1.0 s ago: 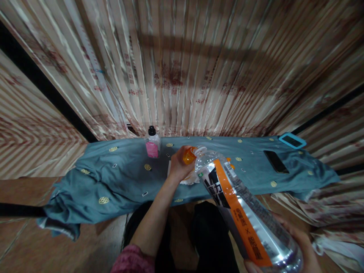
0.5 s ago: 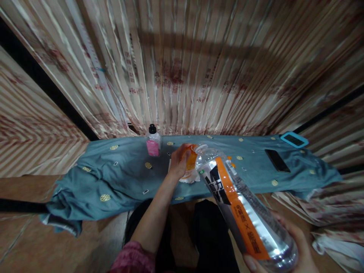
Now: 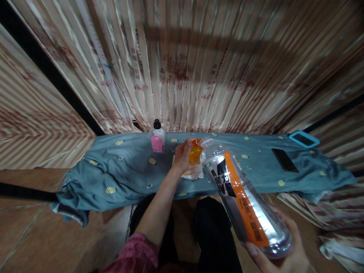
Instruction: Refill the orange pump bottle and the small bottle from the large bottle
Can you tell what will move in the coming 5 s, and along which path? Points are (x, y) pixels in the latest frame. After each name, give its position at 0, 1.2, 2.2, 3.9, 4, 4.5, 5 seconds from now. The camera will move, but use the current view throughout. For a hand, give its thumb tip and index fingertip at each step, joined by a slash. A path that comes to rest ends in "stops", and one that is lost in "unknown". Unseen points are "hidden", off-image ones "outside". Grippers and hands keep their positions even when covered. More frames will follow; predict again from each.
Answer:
large clear bottle with orange label: (246, 199) (225, 181) (164, 194) (153, 155) (152, 153) (154, 159) (154, 159)
left hand: (191, 138)/(199, 144) (188, 145)/(187, 134) (175, 210)/(165, 198) (164, 167)/(149, 156) (164, 167)/(148, 153) (170, 188)/(169, 194) (194, 157)/(185, 144)
right hand: (247, 230)/(268, 212) (254, 213)/(224, 189) (185, 200)/(171, 197) (196, 206)/(193, 197) (196, 206)/(193, 197) (204, 206)/(201, 197) (228, 170)/(232, 164)

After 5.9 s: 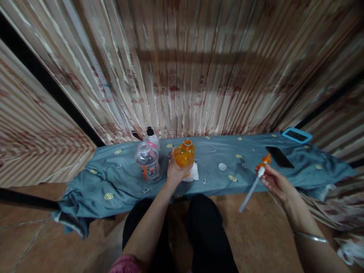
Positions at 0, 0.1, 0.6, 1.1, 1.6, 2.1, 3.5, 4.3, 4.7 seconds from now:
orange pump head with tube: (260, 174) (262, 164) (240, 133) (196, 134) (188, 141) stops
right hand: (261, 162)/(257, 163) (269, 157)/(262, 157) (255, 125)/(251, 124) (196, 129)/(196, 126) (185, 146)/(183, 141) (184, 147)/(183, 139) (184, 147)/(185, 140) stops

